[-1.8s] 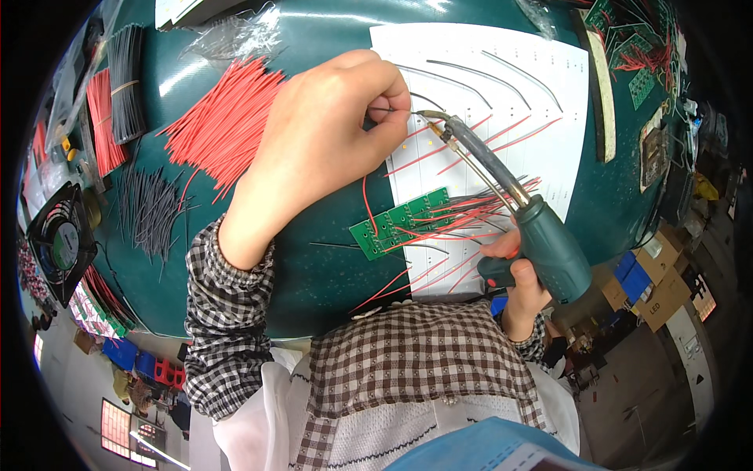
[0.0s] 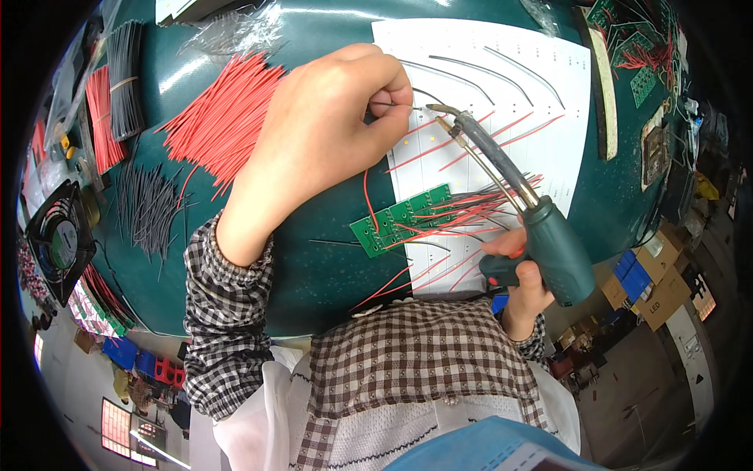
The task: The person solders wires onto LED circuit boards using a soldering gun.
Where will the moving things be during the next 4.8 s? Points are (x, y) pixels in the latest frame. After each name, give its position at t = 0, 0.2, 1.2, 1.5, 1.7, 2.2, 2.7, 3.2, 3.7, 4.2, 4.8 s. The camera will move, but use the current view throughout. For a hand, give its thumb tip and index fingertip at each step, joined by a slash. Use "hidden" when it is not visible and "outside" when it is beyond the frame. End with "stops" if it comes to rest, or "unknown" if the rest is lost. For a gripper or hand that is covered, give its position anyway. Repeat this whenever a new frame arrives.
green soldering gun: (547, 239) (547, 238) (543, 234) (556, 235) (561, 234) (586, 237) (593, 235) (594, 240) (567, 243) (559, 236) (557, 239)
black wire: (385, 104) (384, 103) (385, 102) (384, 101) (380, 101) (331, 106) stops
black wire: (424, 93) (424, 93) (424, 93) (424, 93) (424, 93) (424, 93) (430, 94) (453, 102) (427, 103) stops
left hand: (393, 106)/(394, 99) (393, 107)/(393, 98) (391, 107)/(391, 98) (389, 105)/(393, 98) (386, 105)/(388, 95) (355, 74)/(357, 58) (407, 92)/(413, 73) (432, 104)/(436, 90) (430, 104)/(432, 101) stops
right hand: (517, 267)/(517, 214) (523, 268)/(519, 212) (519, 260)/(514, 208) (532, 261)/(524, 210) (540, 262)/(528, 209) (574, 263)/(557, 210) (583, 264)/(563, 209) (585, 269)/(566, 213) (550, 268)/(535, 215) (535, 260)/(524, 216) (526, 263)/(524, 216)

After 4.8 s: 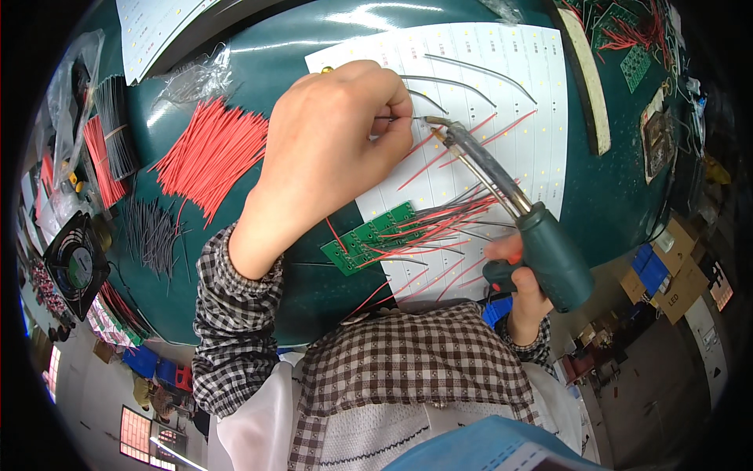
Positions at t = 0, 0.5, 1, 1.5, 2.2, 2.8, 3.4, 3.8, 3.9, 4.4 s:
green soldering gun: (546, 245) (549, 244) (556, 245) (587, 242) (602, 245) (576, 246) (569, 242) (565, 242) (565, 242) (575, 243)
black wire: (425, 97) (425, 97) (425, 97) (425, 97) (488, 147) (435, 108) (431, 106) stops
left hand: (393, 119)/(392, 116) (393, 119)/(392, 116) (393, 118)/(392, 116) (374, 89)/(379, 77) (464, 145)/(479, 132) (439, 110)/(441, 103) (440, 113)/(436, 108) stops
right hand: (510, 274)/(513, 222) (520, 271)/(514, 231) (526, 273)/(520, 221) (569, 269)/(556, 214) (592, 273)/(573, 215) (559, 270)/(548, 217) (547, 265)/(538, 216) (543, 263)/(538, 216) (540, 265)/(535, 217) (557, 266)/(544, 215)

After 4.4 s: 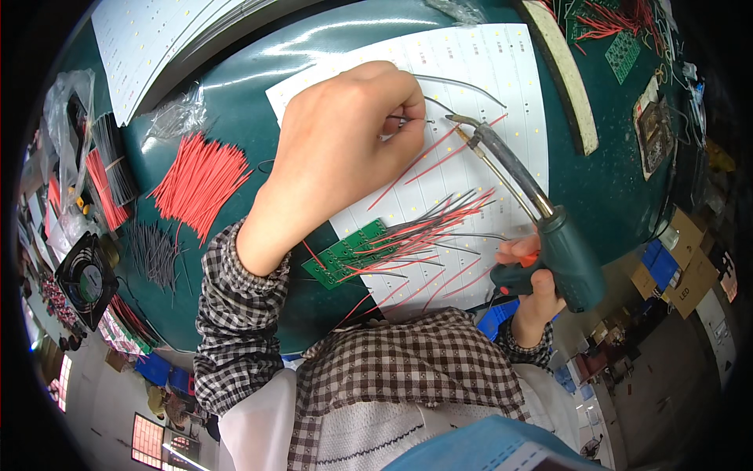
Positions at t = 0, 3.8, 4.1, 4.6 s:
green soldering gun: (564, 247) (578, 251) (585, 255) (603, 254)
left hand: (408, 125)/(404, 119) (451, 109)/(447, 105) (450, 111)/(450, 98) (443, 63)/(444, 52)
right hand: (541, 273)/(533, 219) (552, 271)/(546, 222) (564, 273)/(556, 220) (589, 273)/(578, 222)

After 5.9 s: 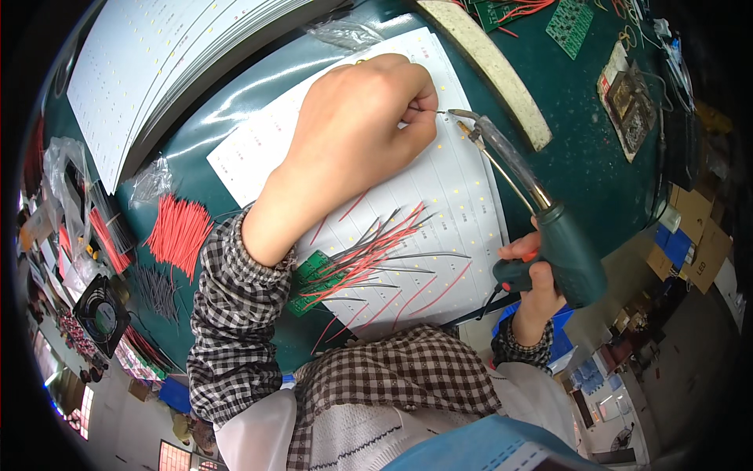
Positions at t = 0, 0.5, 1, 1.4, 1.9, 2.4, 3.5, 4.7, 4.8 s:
green soldering gun: (564, 244) (559, 240) (566, 245) (585, 246) (566, 252) (559, 257) (549, 258) (546, 257) (542, 262)
green circuit board with red and black leads: (308, 283) (308, 283) (308, 283) (308, 283) (308, 283) (311, 268) (306, 247) (292, 264) (292, 264)
black wire: (424, 111) (422, 111) (423, 102) (423, 94) (381, 99) stops
red wire: hidden hidden hidden hidden (248, 221) (248, 221) (248, 221) (268, 213) (270, 212)
right hand: (537, 267)/(536, 214) (531, 262)/(532, 214) (541, 267)/(536, 213) (567, 271)/(556, 213) (539, 288)/(539, 210) (532, 293)/(533, 214) (523, 298)/(519, 219) (521, 296)/(519, 217) (518, 304)/(519, 222)

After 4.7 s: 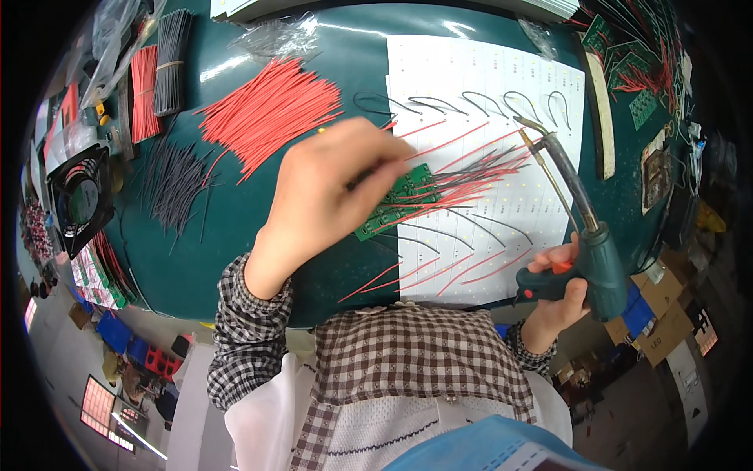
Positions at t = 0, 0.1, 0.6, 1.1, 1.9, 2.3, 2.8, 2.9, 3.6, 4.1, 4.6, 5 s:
green soldering gun: (598, 260) (595, 263) (564, 258) (546, 248) (541, 251) (552, 252) (544, 247) (544, 247) (563, 253) (572, 252) (571, 254) (559, 252)
red wire: (421, 128) (421, 128) (421, 128) (421, 128) (421, 128) (421, 128) (421, 128) (421, 128) (421, 128) (421, 128) (406, 135) (419, 125)
left hand: (402, 175)/(407, 166) (393, 149)/(395, 140) (399, 133)/(400, 127) (402, 136)/(398, 132) (400, 135)/(396, 131) (399, 135)/(398, 131) (398, 137)/(397, 132) (402, 139)/(397, 133) (397, 154)/(389, 142) (387, 177)/(386, 164) (382, 162)/(387, 147) (399, 157)/(409, 139)
right hand: (580, 285)/(577, 228) (579, 291)/(577, 232) (535, 290)/(534, 232) (513, 274)/(514, 244) (508, 272)/(510, 241) (520, 277)/(516, 245) (509, 271)/(510, 251) (508, 271)/(510, 249) (533, 281)/(528, 237) (548, 280)/(547, 225) (547, 283)/(543, 227) (531, 281)/(527, 233)

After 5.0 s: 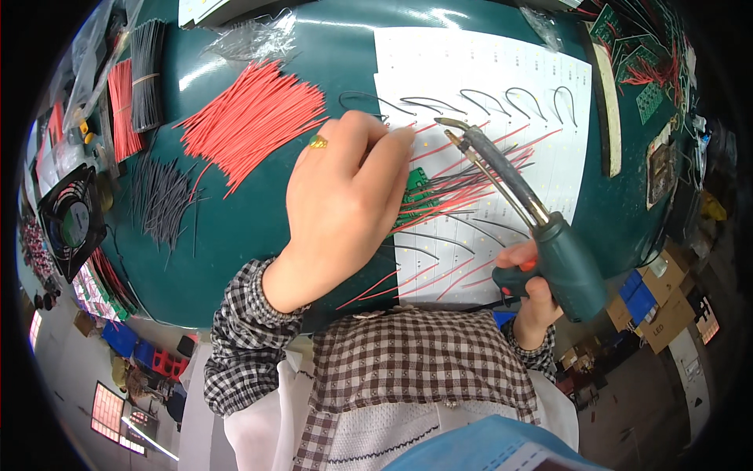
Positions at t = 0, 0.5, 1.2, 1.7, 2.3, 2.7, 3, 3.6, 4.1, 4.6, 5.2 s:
green soldering gun: (561, 254) (561, 253) (544, 245) (542, 242) (548, 245) (562, 244) (569, 248) (580, 250) (590, 250) (591, 252) (565, 253)
green circuit board with red and black leads: (408, 200) (408, 200) (408, 200) (408, 200) (408, 200) (408, 200) (408, 200) (405, 198) (378, 207) (378, 207) hidden
red wire: (411, 126) (410, 126) (397, 137) (397, 135) (399, 136) (412, 134) (412, 134) (412, 134) hidden hidden hidden
red wire: (435, 151) (435, 151) (435, 151) (435, 151) (435, 151) (435, 151) (435, 151) (435, 151) (439, 201) (440, 128) (435, 132)
left hand: (392, 159)/(401, 140) (388, 143)/(402, 135) (397, 141)/(392, 136) (394, 138)/(392, 133) (393, 139)/(390, 133) (390, 166)/(409, 130) (366, 157)/(380, 120) (357, 165)/(364, 156) (419, 208)/(445, 186) (437, 143)/(435, 135) (438, 136)/(430, 132)
right hand: (532, 286)/(528, 232) (534, 284)/(528, 234) (518, 273)/(507, 246) (515, 271)/(503, 247) (519, 274)/(509, 247) (537, 274)/(531, 223) (543, 276)/(535, 224) (566, 280)/(549, 226) (571, 280)/(559, 222) (577, 281)/(562, 224) (543, 278)/(530, 242)

